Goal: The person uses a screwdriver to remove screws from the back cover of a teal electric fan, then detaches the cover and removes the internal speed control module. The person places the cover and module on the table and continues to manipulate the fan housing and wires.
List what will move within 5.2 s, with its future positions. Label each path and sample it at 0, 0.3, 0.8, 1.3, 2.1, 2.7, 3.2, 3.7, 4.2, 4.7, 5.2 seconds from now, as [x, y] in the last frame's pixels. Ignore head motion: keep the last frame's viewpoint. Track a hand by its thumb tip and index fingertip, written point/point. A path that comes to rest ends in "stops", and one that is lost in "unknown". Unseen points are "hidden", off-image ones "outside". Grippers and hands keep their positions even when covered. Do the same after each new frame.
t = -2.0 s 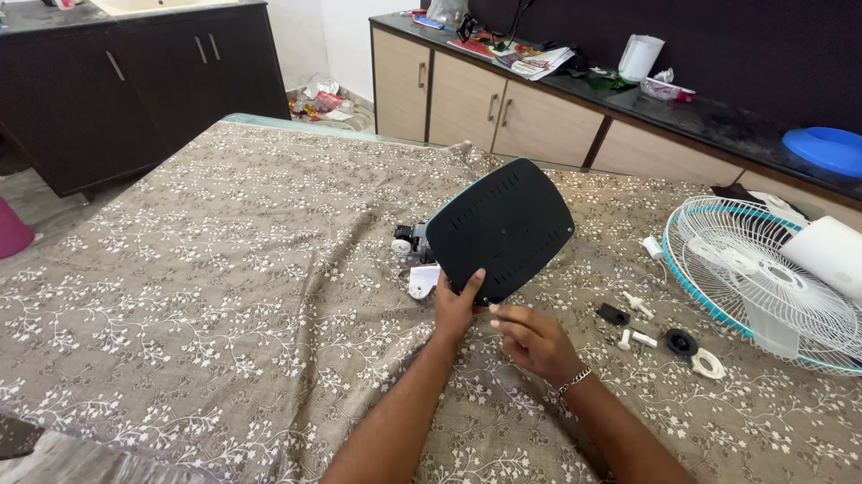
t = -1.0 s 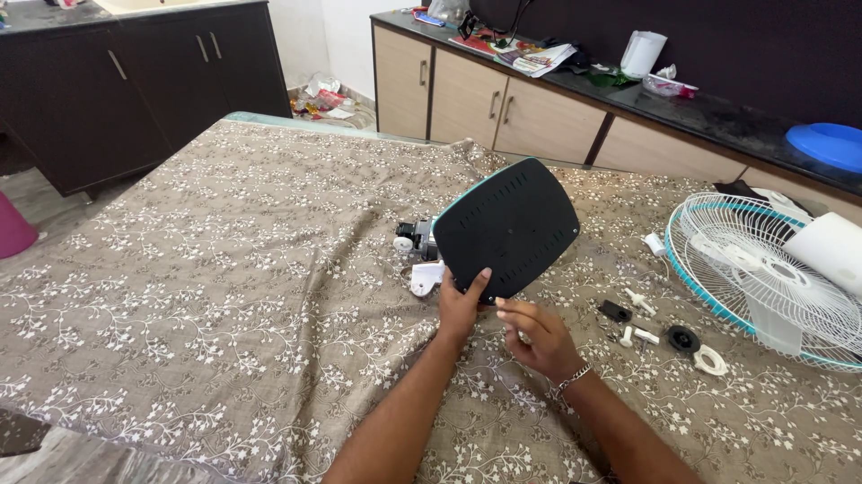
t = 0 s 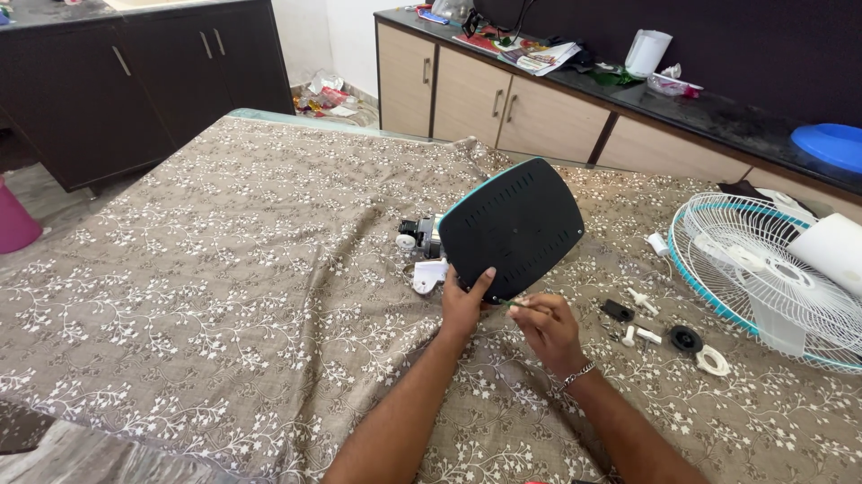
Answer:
black vented base cover: [512, 230] [512, 229] [511, 230] [512, 230] [509, 229] [511, 230] [514, 232] [534, 243] [541, 256] [541, 258] [525, 266]
teal fan base housing: [474, 191] [475, 191] [476, 189] [477, 189] [474, 188] [477, 189] [480, 191] [502, 211] [515, 218] [517, 220] [508, 215]
green-handled screwdriver: [519, 304] [517, 305] [517, 305] [519, 306] [518, 305] [521, 305] [553, 283] [516, 306] [513, 311] [507, 313] [554, 300]
left hand: [490, 270]/[474, 258] [490, 270]/[475, 257] [490, 268]/[476, 258] [491, 269]/[474, 258] [488, 270]/[473, 259] [491, 269]/[474, 258] [493, 270]/[475, 256] [506, 282]/[489, 264] [511, 288]/[491, 264] [508, 290]/[492, 266] [482, 272]/[475, 258]
right hand: [511, 314]/[513, 307] [504, 322]/[513, 311] [507, 318]/[512, 307] [510, 313]/[519, 296] [511, 312]/[513, 295] [509, 325]/[516, 312] [544, 278]/[531, 279] [507, 306]/[514, 312] [501, 320]/[509, 306] [495, 319]/[501, 306] [540, 310]/[539, 294]

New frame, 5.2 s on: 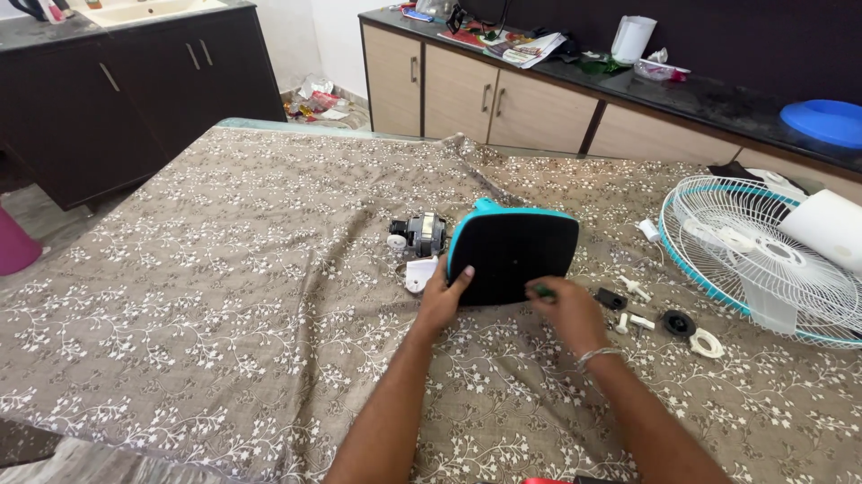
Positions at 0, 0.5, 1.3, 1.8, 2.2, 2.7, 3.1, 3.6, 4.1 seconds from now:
black vented base cover: [513, 259] [502, 254] [488, 240] [482, 243] [475, 238] [466, 241] stops
teal fan base housing: [494, 210] [489, 204] [485, 186] [483, 188] [476, 181] [466, 186] stops
green-handled screwdriver: [544, 292] [612, 306] [560, 276] [561, 283] [581, 281] [579, 295] [570, 296] [539, 296] [546, 309]
left hand: [471, 268]/[464, 254] [455, 258]/[448, 245] [440, 256]/[429, 252] [510, 275]/[507, 268] [514, 275]/[500, 260] [516, 277]/[506, 265] [519, 277]/[510, 265] [514, 278]/[516, 274] [512, 277]/[513, 276]
right hand: [530, 302]/[529, 287] [599, 310]/[607, 308] [546, 268]/[535, 276] [550, 275]/[537, 280] [595, 272]/[571, 280] [569, 290]/[567, 283] [552, 296]/[555, 289] [549, 302]/[542, 294] [552, 301]/[528, 306]

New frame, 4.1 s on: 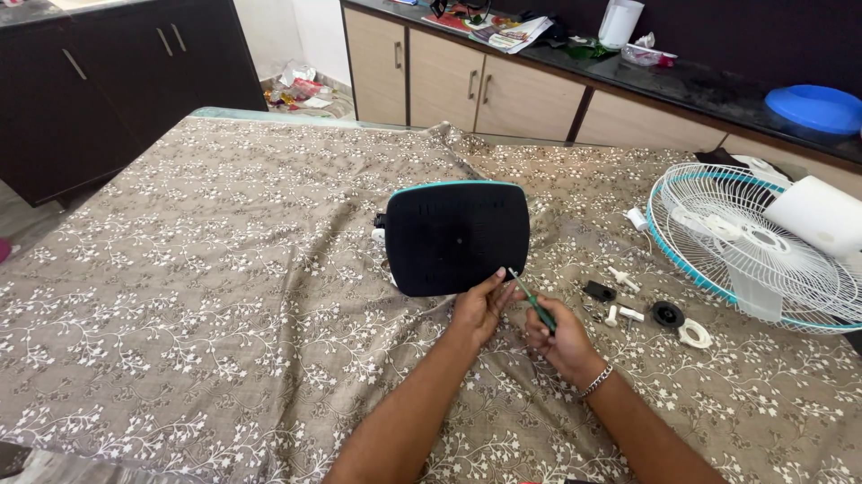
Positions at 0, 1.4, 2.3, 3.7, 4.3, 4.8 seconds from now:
green-handled screwdriver: [536, 305] [536, 308] [536, 301] [536, 299] [534, 296] [526, 286]
right hand: [541, 297]/[517, 302] [541, 300]/[526, 306] [531, 300]/[533, 311] [528, 293]/[534, 307] [529, 294]/[532, 298] [529, 292]/[528, 289]

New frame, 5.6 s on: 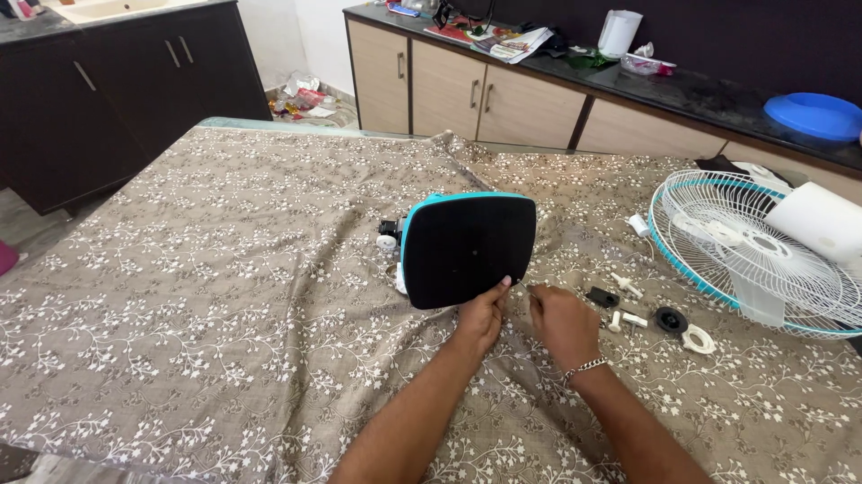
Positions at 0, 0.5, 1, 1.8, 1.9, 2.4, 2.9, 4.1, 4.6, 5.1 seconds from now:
black vented base cover: [470, 253] [478, 257] [474, 253] [472, 250] [475, 248] [476, 247] [478, 248] [483, 249] [468, 256] [481, 270]
teal fan base housing: [446, 198] [448, 202] [448, 200] [446, 194] [449, 192] [451, 192] [453, 190] [439, 197] [459, 201] [470, 221]
green-handled screwdriver: [531, 289] [533, 295] [533, 298] [537, 290] [537, 290] [535, 302] [540, 294] [605, 300] [608, 305] [578, 291]
left hand: [506, 281]/[497, 269] [512, 285]/[497, 281] [507, 287]/[499, 275] [509, 284]/[504, 275] [512, 286]/[506, 276] [508, 282]/[505, 276] [511, 282]/[510, 278] [512, 282]/[506, 273] [509, 280]/[504, 275] [520, 293]/[537, 306]
right hand: [531, 299]/[530, 294] [529, 296]/[535, 303] [529, 296]/[538, 305] [524, 286]/[533, 293] [525, 288]/[533, 288] [524, 299]/[535, 284] [527, 294]/[534, 284] [592, 307]/[597, 301] [598, 312]/[600, 303] [560, 291]/[561, 281]

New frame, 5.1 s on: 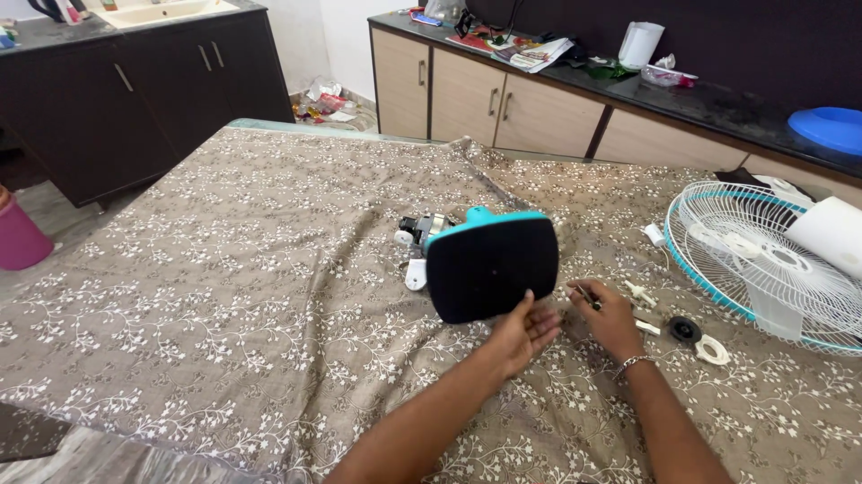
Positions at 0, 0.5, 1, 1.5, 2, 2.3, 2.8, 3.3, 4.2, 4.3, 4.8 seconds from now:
black vented base cover: [493, 270] [508, 277] [507, 273] [509, 274] [515, 292] [517, 308] [362, 275] [311, 309] [281, 299] stops
teal fan base housing: [483, 221] [499, 228] [507, 224] [508, 227] [510, 255] [510, 255] [507, 269] stops
green-handled screwdriver: [589, 296] [578, 285] [578, 288] [578, 289] [584, 302] [588, 310] [564, 307] [580, 296] [572, 301] [559, 307] [533, 309]
left hand: [531, 295]/[547, 308] [465, 279]/[431, 260] [459, 271]/[434, 261] [465, 272]/[438, 266] [476, 293]/[439, 278] [476, 319]/[469, 307] [321, 294]/[316, 284] [316, 376]/[300, 317] [430, 269]/[407, 242] [450, 262]/[434, 241] [467, 256]/[457, 258]
right hand: [570, 295]/[572, 285] [547, 284]/[571, 279] [537, 291]/[569, 284] [534, 290]/[567, 285] [568, 291]/[568, 285] [624, 289]/[580, 290] [575, 285]/[564, 293] [565, 284]/[567, 300] [587, 286]/[569, 274] [568, 290]/[548, 279] [518, 312]/[526, 300]

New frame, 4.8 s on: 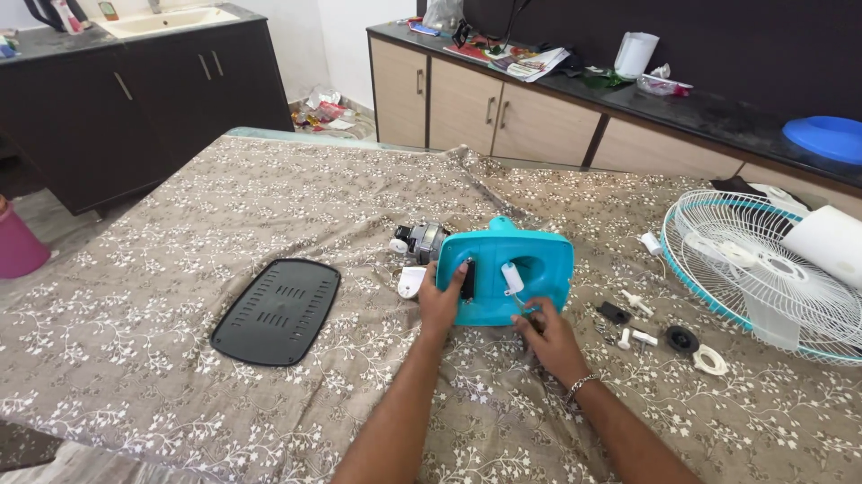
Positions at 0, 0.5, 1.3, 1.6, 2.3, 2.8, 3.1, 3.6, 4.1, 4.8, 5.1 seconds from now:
black vented base cover: [276, 312] [276, 312] [283, 313] [283, 312] [288, 316] [300, 315] [297, 317] stops
green-handled screwdriver: [532, 319] [553, 307] [618, 308] [608, 309] [594, 305] [592, 311] [589, 310] [593, 307] [606, 303] stops
left hand: [464, 266]/[455, 268] [415, 256]/[431, 256] [264, 308]/[217, 303] [270, 304]/[233, 315] [282, 307]/[239, 303] [277, 295]/[236, 314] [259, 299]/[240, 315] [255, 303]/[238, 310] [255, 310]/[239, 313] [255, 316]/[234, 316] [247, 308]/[238, 315]
right hand: [517, 321]/[524, 309] [543, 303]/[541, 300] [605, 332]/[606, 317] [600, 331]/[603, 321] [603, 327]/[601, 322] [601, 328]/[604, 319] [596, 329]/[602, 317] [595, 328]/[602, 323] [604, 317]/[604, 317] [607, 327]/[610, 323] [605, 332]/[608, 324]

